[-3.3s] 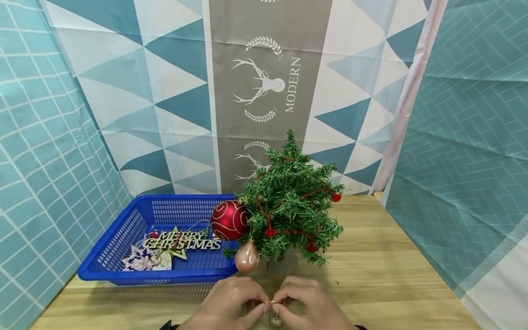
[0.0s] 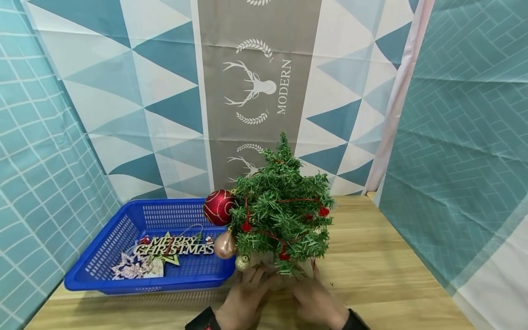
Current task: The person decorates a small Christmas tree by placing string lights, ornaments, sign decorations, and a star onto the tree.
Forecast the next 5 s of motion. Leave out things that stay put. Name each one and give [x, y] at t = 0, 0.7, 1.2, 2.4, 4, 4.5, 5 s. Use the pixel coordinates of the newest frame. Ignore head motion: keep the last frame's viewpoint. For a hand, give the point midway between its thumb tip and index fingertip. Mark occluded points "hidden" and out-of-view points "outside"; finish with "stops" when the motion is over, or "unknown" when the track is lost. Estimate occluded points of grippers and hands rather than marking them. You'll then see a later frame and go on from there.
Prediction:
left hand: [267, 288] [259, 290] [255, 286] [169, 251] unknown
right hand: [283, 289] [285, 291] [279, 301] [290, 297] [288, 291] [287, 293] [282, 296]

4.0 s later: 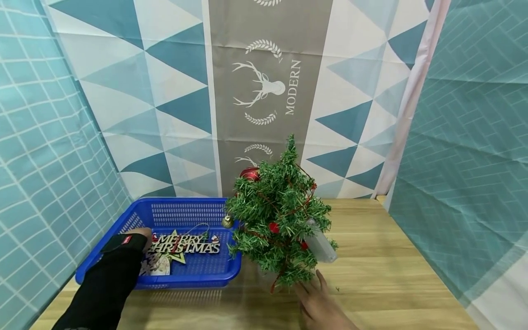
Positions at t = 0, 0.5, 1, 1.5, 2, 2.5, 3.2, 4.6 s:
pink snowflake ornament: [149, 263] [143, 260] [138, 257] [131, 250] [175, 264] [207, 277] [251, 296] [280, 265]
right hand: [292, 295] [291, 297] [285, 300] [285, 299] [304, 313] [246, 321] [274, 272] [295, 234]

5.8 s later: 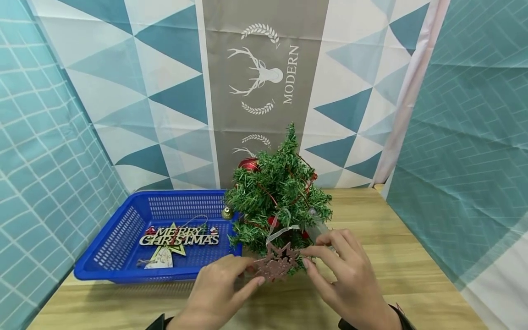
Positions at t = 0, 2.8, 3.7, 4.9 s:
pink snowflake ornament: [278, 262] [278, 275] stops
pale wooden heart ornament: [160, 259] [168, 258] [234, 298] [289, 312]
left hand: [257, 275] [157, 247] [227, 275] [267, 299]
right hand: [300, 260] [281, 318] [260, 294] [299, 313]

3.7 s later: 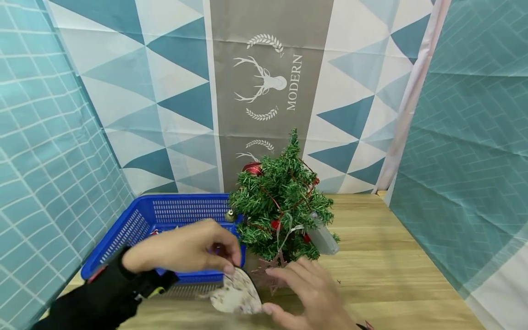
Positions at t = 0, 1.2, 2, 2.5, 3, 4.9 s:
pale wooden heart ornament: [237, 294] [290, 310] [260, 292] [242, 281] [246, 261] [255, 269]
left hand: [230, 274] [269, 297] [270, 318] [240, 255] [240, 231] [265, 306]
right hand: [262, 293] [300, 313] [271, 324] [250, 270] [254, 244] [291, 291]

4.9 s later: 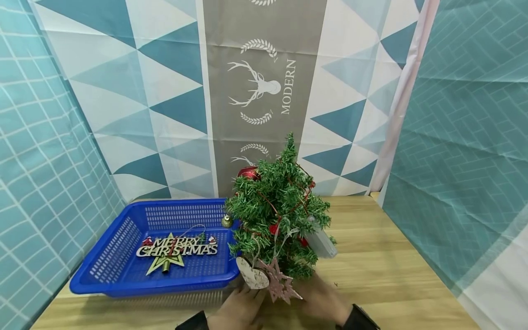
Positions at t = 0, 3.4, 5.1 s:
left hand: [263, 312] [217, 329] unknown
right hand: [289, 295] [301, 320] [299, 314]

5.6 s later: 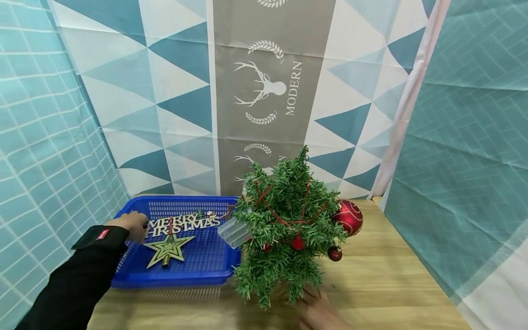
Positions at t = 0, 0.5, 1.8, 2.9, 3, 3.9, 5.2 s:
Merry Christmas sign: hidden [174, 206] [221, 247] [281, 317] [281, 312] [291, 285] [287, 258]
right hand: [295, 322] [292, 320] [295, 313] [323, 313] unknown

